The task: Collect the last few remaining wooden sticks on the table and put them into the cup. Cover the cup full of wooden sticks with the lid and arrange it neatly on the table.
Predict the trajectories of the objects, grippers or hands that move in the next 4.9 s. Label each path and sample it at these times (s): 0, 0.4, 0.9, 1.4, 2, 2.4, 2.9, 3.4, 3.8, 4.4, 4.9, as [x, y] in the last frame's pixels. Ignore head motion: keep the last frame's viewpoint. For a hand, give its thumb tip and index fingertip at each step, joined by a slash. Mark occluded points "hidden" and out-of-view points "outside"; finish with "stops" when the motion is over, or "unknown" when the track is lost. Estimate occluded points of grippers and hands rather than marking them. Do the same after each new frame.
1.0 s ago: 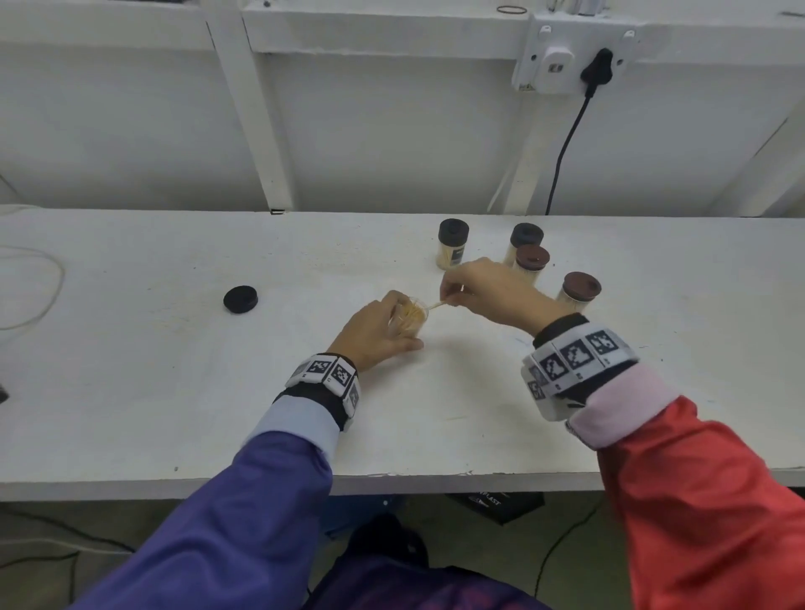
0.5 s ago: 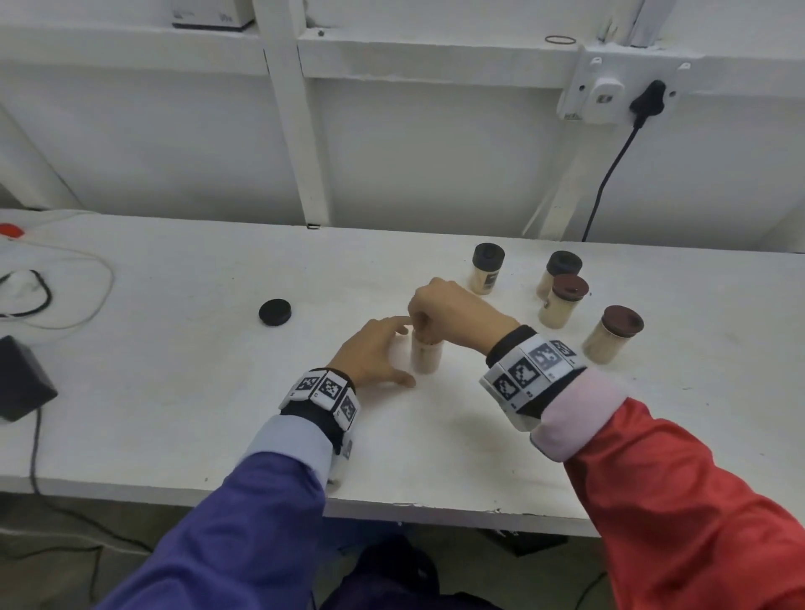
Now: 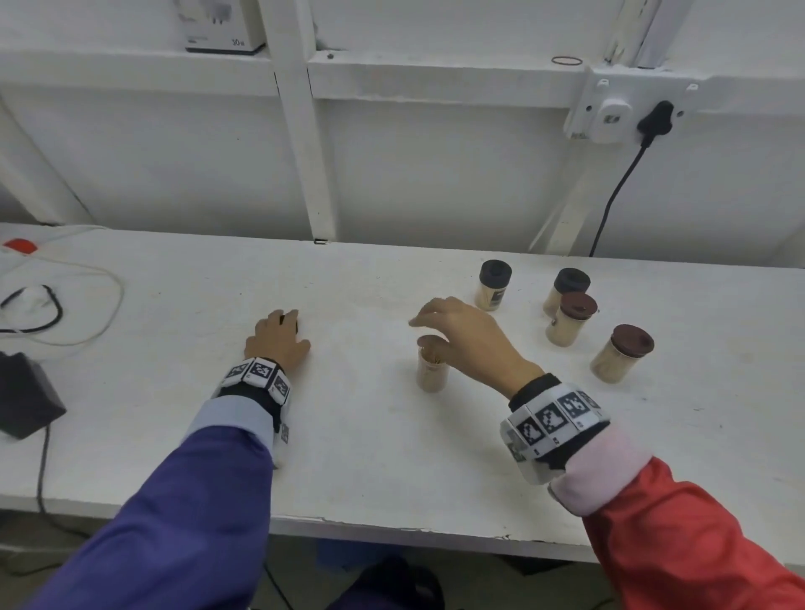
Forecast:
clear cup of wooden sticks: [433, 371] [433, 371] [431, 367] [439, 354] [411, 345] [335, 279] [337, 268] [345, 274] stops
round black lid: [288, 322] [334, 317] [430, 339] [433, 328] [407, 317] [328, 255] [335, 247] [344, 256] stops
brown-lidded cup of sticks: [571, 318] [571, 318] [571, 318] [571, 318] [565, 326] [548, 323] [393, 262] [400, 268] stops
brown-lidded cup of sticks: [621, 353] [621, 353] [621, 353] [621, 353] [621, 353] [621, 353] [621, 353] [621, 353] [621, 353] [600, 351] [513, 292]
black-lidded cup of sticks: [492, 284] [492, 284] [492, 284] [492, 284] [492, 284] [492, 284] [492, 284] [492, 284] [492, 284] [492, 284] [470, 263]
left hand: [304, 340]/[293, 310] [342, 324]/[330, 305] [438, 360]/[441, 329] [439, 346]/[446, 315] [415, 338]/[423, 309] [339, 278]/[345, 254] [339, 265]/[347, 242] [347, 271]/[358, 248] [393, 245]/[402, 219] [455, 277]/[465, 249] [475, 273]/[481, 245]
right hand: [423, 338]/[412, 322] [422, 379]/[445, 302] [428, 370]/[438, 366] [431, 355]/[446, 357] [541, 306]/[552, 288] [549, 317]/[543, 299] [398, 266]/[388, 248] [401, 273]/[392, 251] [451, 229]/[462, 209] [598, 356]/[597, 341] [510, 298]/[511, 276]

